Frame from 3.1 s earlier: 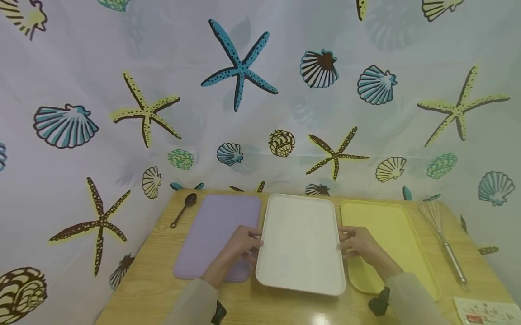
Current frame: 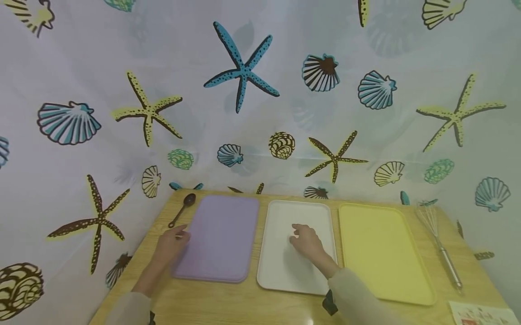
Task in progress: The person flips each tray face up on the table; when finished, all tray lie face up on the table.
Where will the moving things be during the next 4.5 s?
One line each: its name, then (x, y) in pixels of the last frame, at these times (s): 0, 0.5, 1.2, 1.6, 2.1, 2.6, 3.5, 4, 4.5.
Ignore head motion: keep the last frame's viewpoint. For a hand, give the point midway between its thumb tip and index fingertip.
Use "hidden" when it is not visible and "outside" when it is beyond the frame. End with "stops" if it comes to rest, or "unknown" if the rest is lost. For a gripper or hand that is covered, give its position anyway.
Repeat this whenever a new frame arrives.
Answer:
left hand: (182, 223) (175, 226) (179, 225) (182, 228) (182, 229) (183, 230) (185, 243) (187, 251) (187, 255)
right hand: (276, 225) (252, 225) (236, 232) (235, 238) (237, 235) (238, 229) (239, 223) (238, 220) (237, 218)

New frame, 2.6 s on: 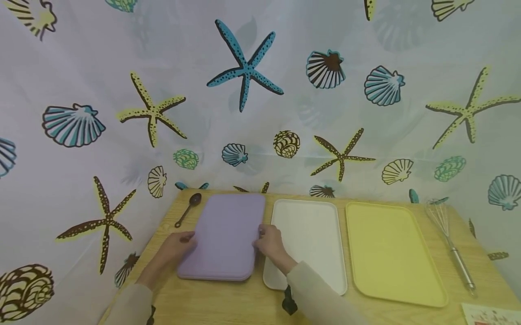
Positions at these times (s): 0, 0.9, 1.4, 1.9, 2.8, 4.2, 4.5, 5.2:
left hand: (189, 229) (190, 242) (193, 250) (193, 254) (197, 256) (214, 244) (209, 236) (205, 232)
right hand: (244, 229) (245, 222) (243, 219) (242, 217) (240, 207) (225, 194) (221, 194) (217, 194)

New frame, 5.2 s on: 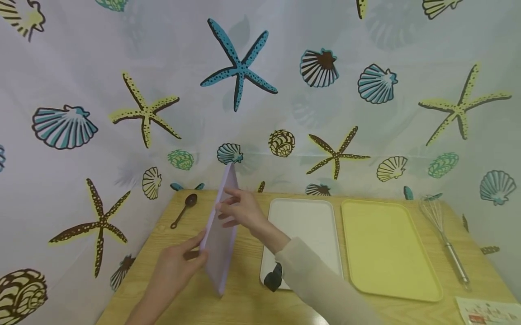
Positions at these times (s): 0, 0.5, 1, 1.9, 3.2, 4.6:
purple plastic tray: (221, 230) (217, 228) (213, 230) (217, 235) (217, 244) (219, 238)
left hand: (201, 232) (187, 229) (175, 230) (172, 228) (176, 231) (179, 228)
right hand: (212, 194) (234, 226) (232, 236) (242, 236) (246, 235) (243, 230)

